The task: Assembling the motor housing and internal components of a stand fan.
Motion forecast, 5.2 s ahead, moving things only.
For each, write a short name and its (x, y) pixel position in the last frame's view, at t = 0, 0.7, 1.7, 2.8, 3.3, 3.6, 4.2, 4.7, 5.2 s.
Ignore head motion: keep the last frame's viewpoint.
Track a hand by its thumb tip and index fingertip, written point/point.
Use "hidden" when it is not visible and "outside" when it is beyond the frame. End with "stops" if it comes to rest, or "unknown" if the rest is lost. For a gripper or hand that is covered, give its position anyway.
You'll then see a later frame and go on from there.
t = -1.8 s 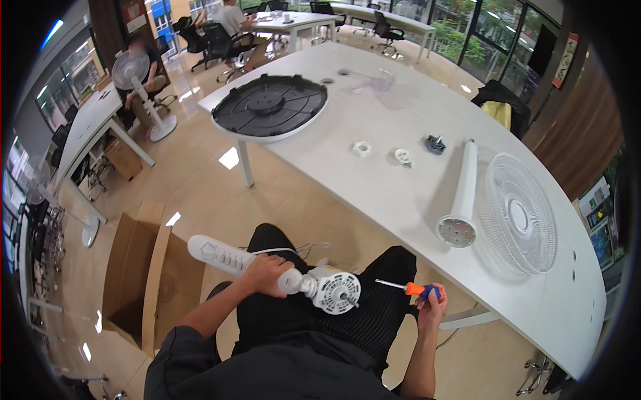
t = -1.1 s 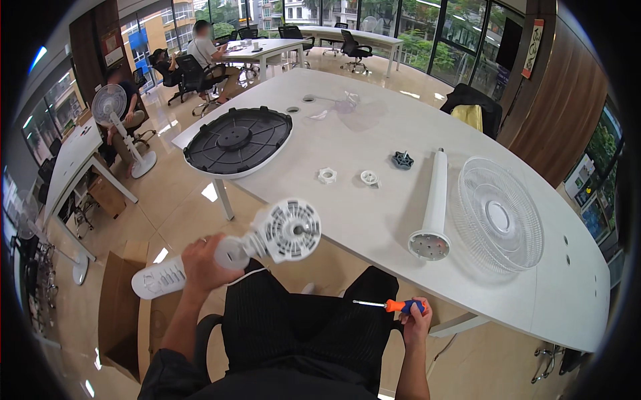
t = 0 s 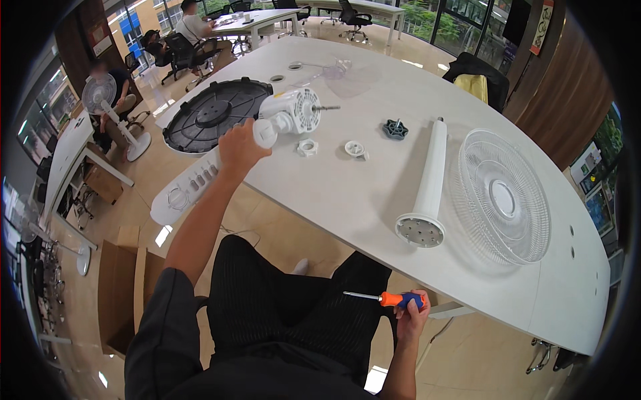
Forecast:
white fan motor and control column: (245, 146) (267, 125) (281, 125) (279, 131) (279, 131) (279, 131) (279, 131) (279, 131) (284, 130)
orange and blue screwdriver: (389, 299) (375, 296) (368, 264) (376, 189) (374, 187) stops
white power cord: (245, 233) (259, 226) (254, 227) (237, 219) (237, 219) (237, 219) (237, 219) (276, 227) (269, 258)
left hand: (266, 149)/(252, 129) (296, 127)/(283, 109) (276, 146)/(263, 125) (225, 282)/(221, 290) (226, 281)/(222, 289) (227, 282)/(223, 290) (230, 284)/(227, 294) (236, 264)/(227, 262) (259, 182)/(243, 170)
right hand: (411, 300)/(414, 292) (389, 306)/(400, 297) (370, 288)/(392, 285) (373, 205)/(383, 196) (366, 206)/(381, 189) (353, 211)/(365, 200) (246, 210)/(259, 197) (286, 233)/(291, 242) (272, 272)/(272, 262)

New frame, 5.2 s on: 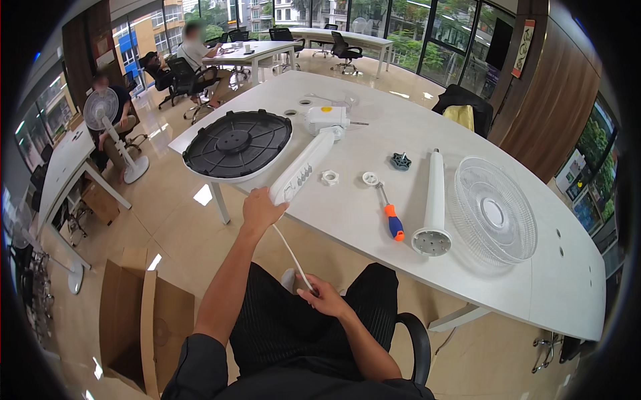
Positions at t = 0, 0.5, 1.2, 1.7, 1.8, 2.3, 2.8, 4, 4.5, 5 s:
white fan motor and control column: (309, 160) (302, 166) (282, 193) stops
white power cord: (302, 274) (329, 262) (325, 251) (311, 264) (306, 262) (315, 263) (299, 274) (301, 296) (312, 294) (310, 308)
left hand: (287, 207)/(270, 195) (268, 219)/(253, 200) (255, 249)/(239, 229) (297, 237)/(282, 201) (318, 250)/(300, 213) (316, 281)/(313, 277) (301, 277)/(300, 283) (279, 267)/(289, 267) (177, 322)/(184, 329) (65, 305)/(70, 307)
right hand: (301, 289)/(299, 280) (327, 266)/(328, 278) (341, 223)/(337, 237) (325, 221)/(324, 231) (317, 224)/(314, 231) (293, 212)/(279, 205) (316, 266)/(318, 260) (328, 299)/(326, 298) (364, 288)/(358, 290) (387, 285)/(379, 288)

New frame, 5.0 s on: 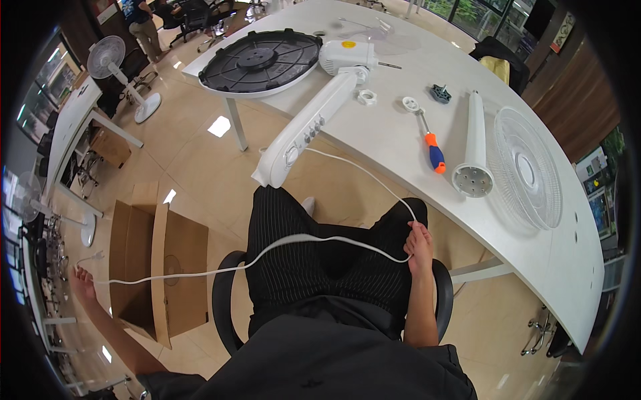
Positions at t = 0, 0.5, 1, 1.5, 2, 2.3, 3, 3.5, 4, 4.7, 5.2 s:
white fan motor and control column: (320, 112) (320, 112) (320, 112) (320, 112) (326, 109) (315, 100) (309, 102) (306, 105) (316, 108) (323, 105) (305, 90)
white power cord: (335, 239) (346, 208) (368, 223) (359, 203) (369, 194) (381, 170) (342, 104) (269, 82) (280, 60) (343, 196) (339, 141)
left hand: (74, 261)/(79, 262) (150, 210)/(153, 215) (249, 184)/(245, 186) (262, 146)/(262, 154) (315, 165)/(299, 135) (286, 152)/(281, 124) (301, 136)/(271, 126) (305, 135)/(280, 132) (318, 141)/(289, 139) (319, 137)/(287, 133) (290, 120)/(259, 113)
right hand: (417, 222)/(408, 224) (461, 231)/(444, 232) (466, 202)/(451, 204) (454, 163)/(432, 170) (448, 98)/(427, 108) (417, 85)/(418, 98) (313, 31)/(321, 36) (242, 47)/(252, 41) (308, 52)/(309, 58) (342, 218)/(344, 221) (328, 169)/(348, 138)

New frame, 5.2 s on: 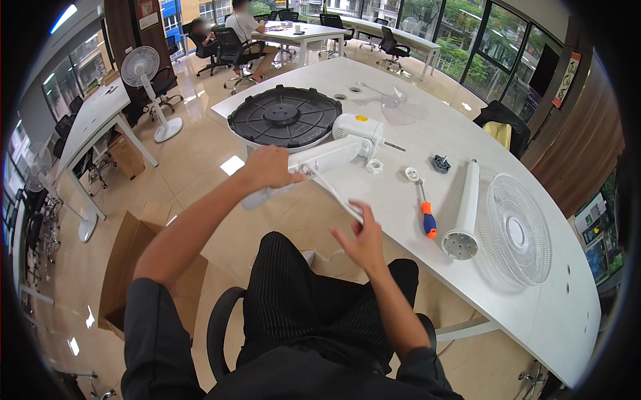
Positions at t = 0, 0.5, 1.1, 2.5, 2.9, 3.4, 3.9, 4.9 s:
white fan motor and control column: (322, 157) (316, 141) (328, 101) (351, 66) (277, 312) (234, 249) (224, 259) (328, 316)
white power cord: (346, 205) (339, 147) (359, 131) (398, 125) (332, 224) (334, 294) (393, 238) (397, 222)
left hand: (306, 181)/(279, 168) (344, 161)/(329, 148) (329, 82)/(327, 100) (348, 71)/(339, 48) (260, 234)/(288, 208) (212, 210)/(239, 192) (221, 233)/(233, 196) (360, 278)/(369, 241)
right hand: (333, 228)/(354, 203) (307, 173)/(334, 120) (323, 135)/(347, 102) (322, 47)/(358, 35) (286, 251)/(314, 226) (359, 342)/(345, 355) (450, 251)/(443, 265) (341, 281)/(349, 267)

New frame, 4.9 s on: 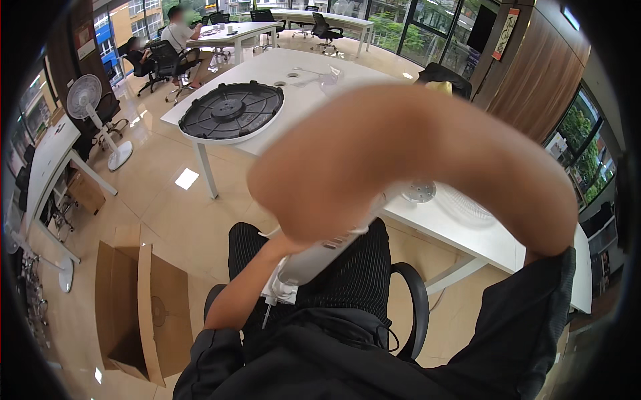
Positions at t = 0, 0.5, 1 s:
white fan motor and control column: (312, 256) (320, 237) (289, 213)
white power cord: (352, 167) (351, 150) (331, 232)
left hand: (333, 231)/(332, 197) (329, 216)/(331, 185) (292, 185)/(285, 171)
right hand: (314, 208)/(318, 199) (401, 122)/(396, 104) (387, 264)/(383, 245)

